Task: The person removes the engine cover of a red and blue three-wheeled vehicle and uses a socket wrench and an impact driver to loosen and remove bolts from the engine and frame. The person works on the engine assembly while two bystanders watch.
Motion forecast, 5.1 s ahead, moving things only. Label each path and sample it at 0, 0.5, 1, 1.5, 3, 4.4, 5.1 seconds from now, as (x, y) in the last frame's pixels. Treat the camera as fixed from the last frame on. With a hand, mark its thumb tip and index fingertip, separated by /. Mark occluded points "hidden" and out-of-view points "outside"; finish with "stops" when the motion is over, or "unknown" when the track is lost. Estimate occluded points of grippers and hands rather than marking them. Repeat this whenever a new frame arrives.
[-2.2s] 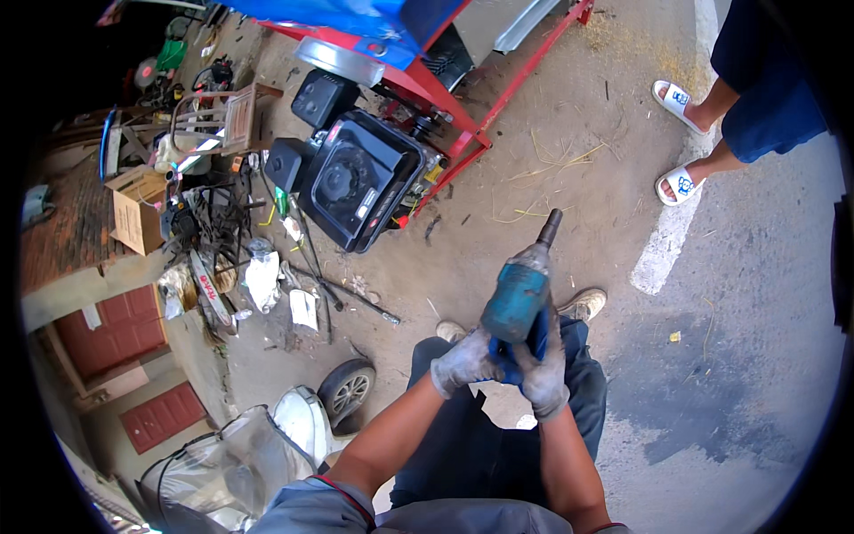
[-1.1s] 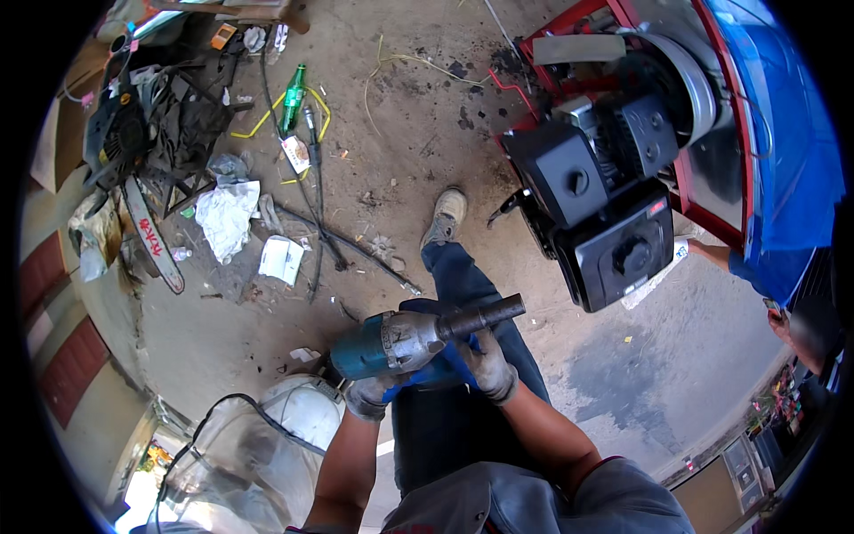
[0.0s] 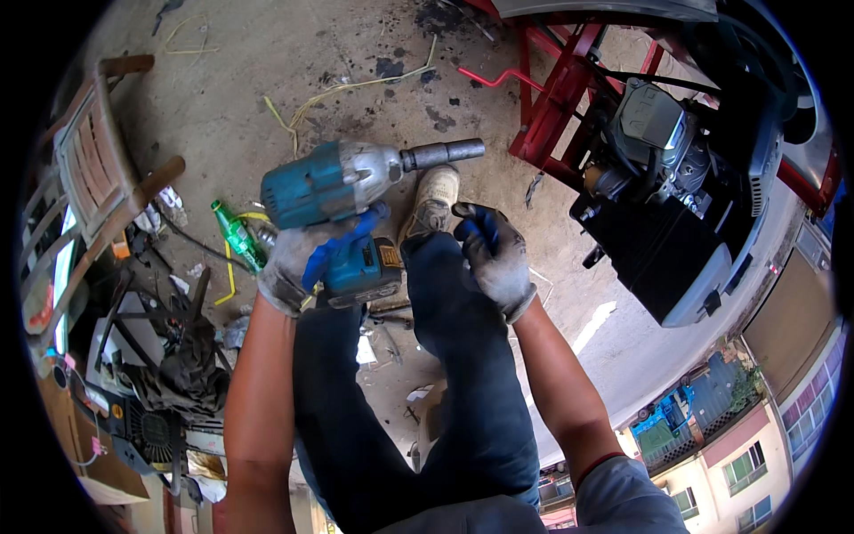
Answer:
teal cordless impact wrench: (331, 184) (434, 89) (443, 80) (436, 83) (397, 38) (459, 4) (476, 4)
steel open-end wrench: hidden (499, 179) (509, 216) (498, 213) (488, 179) hidden hidden
left hand: (365, 230)/(374, 210) (441, 123)/(445, 116) (443, 112)/(451, 106) (439, 119)/(445, 110) (415, 68)/(419, 71) (476, 16)/(482, 23) (492, 24)/(495, 30)
right hand: (472, 231)/(465, 213) (500, 192)/(497, 180) (507, 221)/(504, 206) (496, 219)/(492, 205) (493, 199)/(484, 196) (552, 87)/(547, 82) (553, 76)/(546, 72)

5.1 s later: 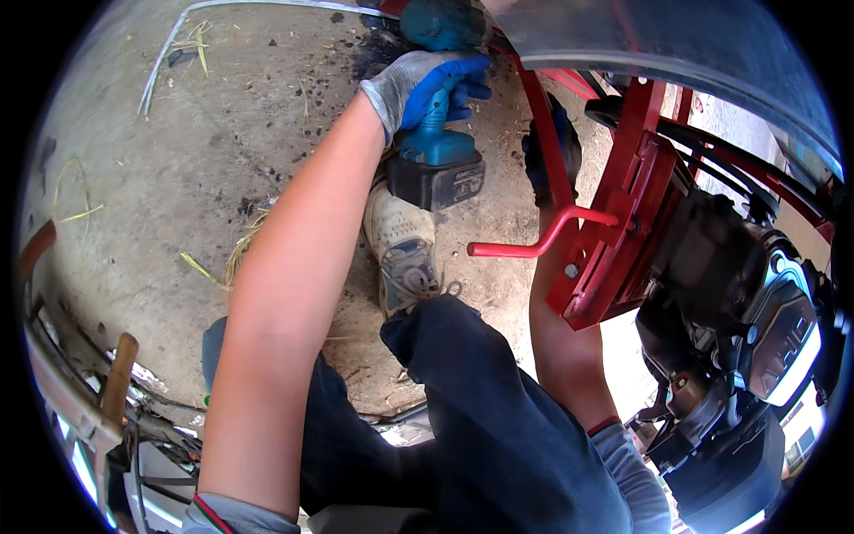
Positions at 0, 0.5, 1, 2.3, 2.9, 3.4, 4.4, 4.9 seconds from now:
teal cordless impact wrench: (443, 24) (413, 21) (414, 26) (381, 98) (243, 166) (254, 227) (240, 245) (190, 270)
steel open-end wrench: hidden hidden hidden (538, 212) (520, 305) (518, 286) (519, 311) (652, 126)
left hand: (477, 56)/(482, 63) (456, 50)/(461, 53) (460, 49)/(467, 59) (414, 137)/(429, 145) (313, 215)/(322, 197) (324, 291)/(326, 255) (301, 298)/(297, 255) (272, 325)/(267, 285)
right hand: (575, 122)/(560, 111) (569, 107)/(551, 99) (563, 106)/(543, 94) (553, 245)/(543, 226) (539, 346)/(531, 314) (520, 310)/(512, 283) (527, 337)/(501, 323) (634, 166)/(642, 147)

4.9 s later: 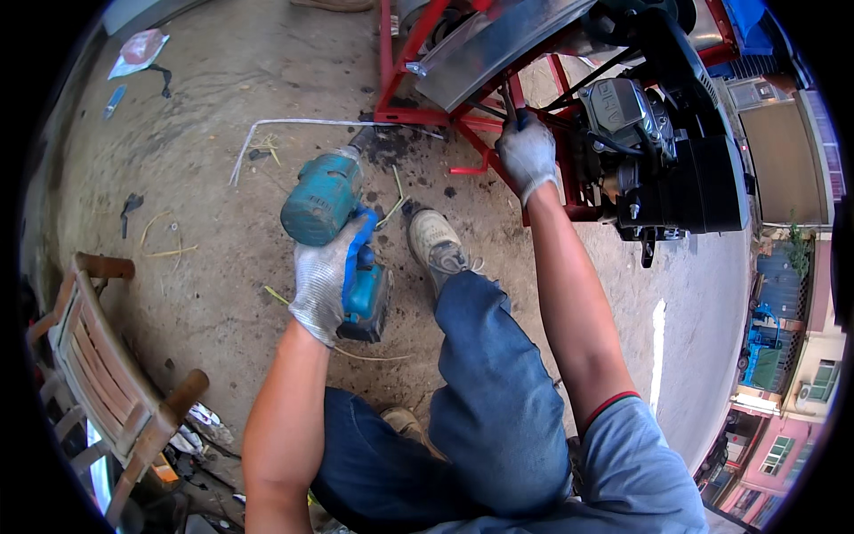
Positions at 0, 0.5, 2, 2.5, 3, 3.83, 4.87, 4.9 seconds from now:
teal cordless impact wrench: (322, 198) (315, 194) (324, 177) (292, 188) (314, 172) outside hidden hidden
steel open-end wrench: (510, 107) (507, 87) hidden hidden (436, 247) (685, 524) hidden hidden
left hand: (365, 219)/(359, 212) (357, 213)/(351, 208) (366, 194)/(360, 191) (335, 204)/(329, 199) (353, 191)/(345, 190) outside unknown
right hand: (511, 127)/(516, 121) (509, 107)/(516, 106) (496, 112)/(496, 111) (489, 116)/(490, 114) (479, 366)/(488, 336) outside unknown

